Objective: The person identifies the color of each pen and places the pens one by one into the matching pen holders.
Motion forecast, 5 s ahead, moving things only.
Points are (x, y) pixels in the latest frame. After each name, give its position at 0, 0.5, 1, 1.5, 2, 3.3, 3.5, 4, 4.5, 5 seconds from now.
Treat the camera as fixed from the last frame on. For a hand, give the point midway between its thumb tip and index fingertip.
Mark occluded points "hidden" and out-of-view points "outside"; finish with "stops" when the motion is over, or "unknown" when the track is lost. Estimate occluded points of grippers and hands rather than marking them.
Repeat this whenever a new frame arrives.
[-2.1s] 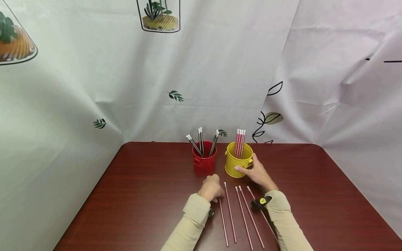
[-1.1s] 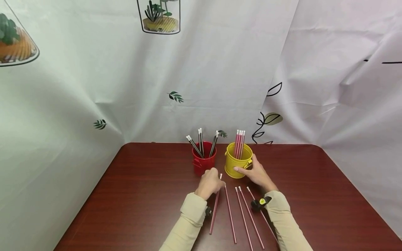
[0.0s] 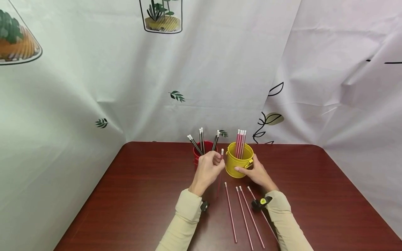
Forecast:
red striped pencil: (220, 174) (222, 172) (223, 164) (231, 139) (234, 135) (235, 147) (234, 147) (229, 142) hidden hidden
left hand: (220, 161) (222, 159) (223, 151) (230, 127) (233, 122) (233, 146) (233, 146) (228, 151) (222, 179) (224, 193)

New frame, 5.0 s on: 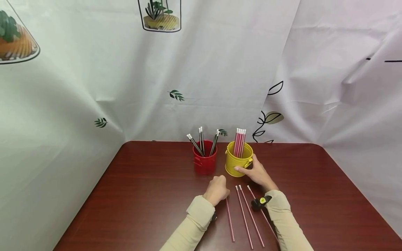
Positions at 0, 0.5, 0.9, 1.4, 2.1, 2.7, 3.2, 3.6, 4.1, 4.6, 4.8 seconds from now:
red striped pencil: (229, 211) (224, 212) (223, 211) (223, 202) (223, 178) (221, 171) (223, 170) (225, 159) (231, 134) (234, 132) (234, 133)
left hand: (224, 193) (223, 193) (223, 192) (224, 183) (221, 162) (220, 159) (222, 157) (226, 145) (230, 121) (234, 119) (234, 120)

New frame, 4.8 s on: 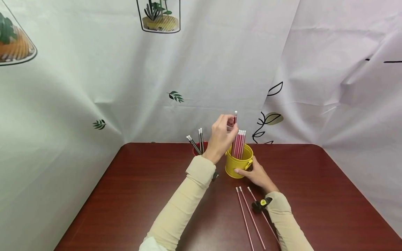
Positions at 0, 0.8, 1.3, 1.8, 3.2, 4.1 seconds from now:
red striped pencil: (234, 135) (234, 143) (233, 147) (231, 147) hidden hidden
red striped pencil: (244, 218) (244, 218) (244, 218) (244, 218) (234, 220) (231, 213)
left hand: (234, 121) (232, 136) (231, 145) (229, 148) (237, 199) (235, 194)

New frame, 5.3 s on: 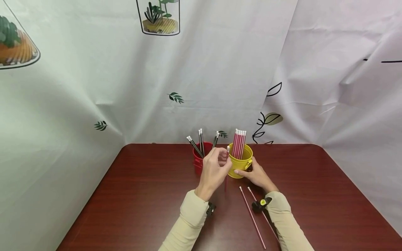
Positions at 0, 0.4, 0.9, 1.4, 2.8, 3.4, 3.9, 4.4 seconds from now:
red striped pencil: (226, 172) (226, 170) (231, 150) (234, 132) (232, 148) (232, 144) hidden hidden
left hand: (227, 158) (228, 156) (231, 137) (233, 119) (231, 143) (228, 147) (232, 171) (244, 200)

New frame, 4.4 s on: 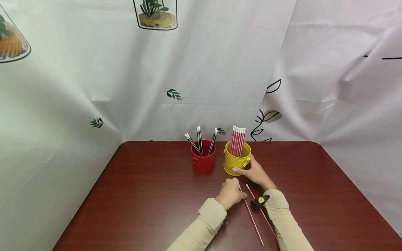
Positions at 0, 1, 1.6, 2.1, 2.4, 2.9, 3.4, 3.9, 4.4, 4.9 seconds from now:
red striped pencil: (251, 215) (238, 217) (236, 207) (232, 181) (231, 172) (231, 173) (229, 159) (232, 134) (236, 132) (235, 138)
left hand: (242, 198) (238, 198) (237, 190) (232, 169) (231, 161) (231, 161) (230, 146) (232, 122) (236, 120) (235, 127)

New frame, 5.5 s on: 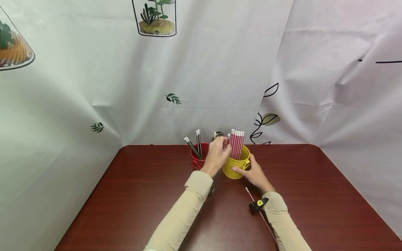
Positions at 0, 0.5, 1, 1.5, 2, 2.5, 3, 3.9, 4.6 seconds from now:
red striped pencil: (263, 216) (263, 216) (263, 216) (263, 216) (262, 216) (254, 218) (244, 220) (230, 195) (232, 170)
left hand: (227, 144) (226, 146) (226, 159) (239, 193) (249, 194) (244, 195) (243, 194) (231, 177) (232, 156)

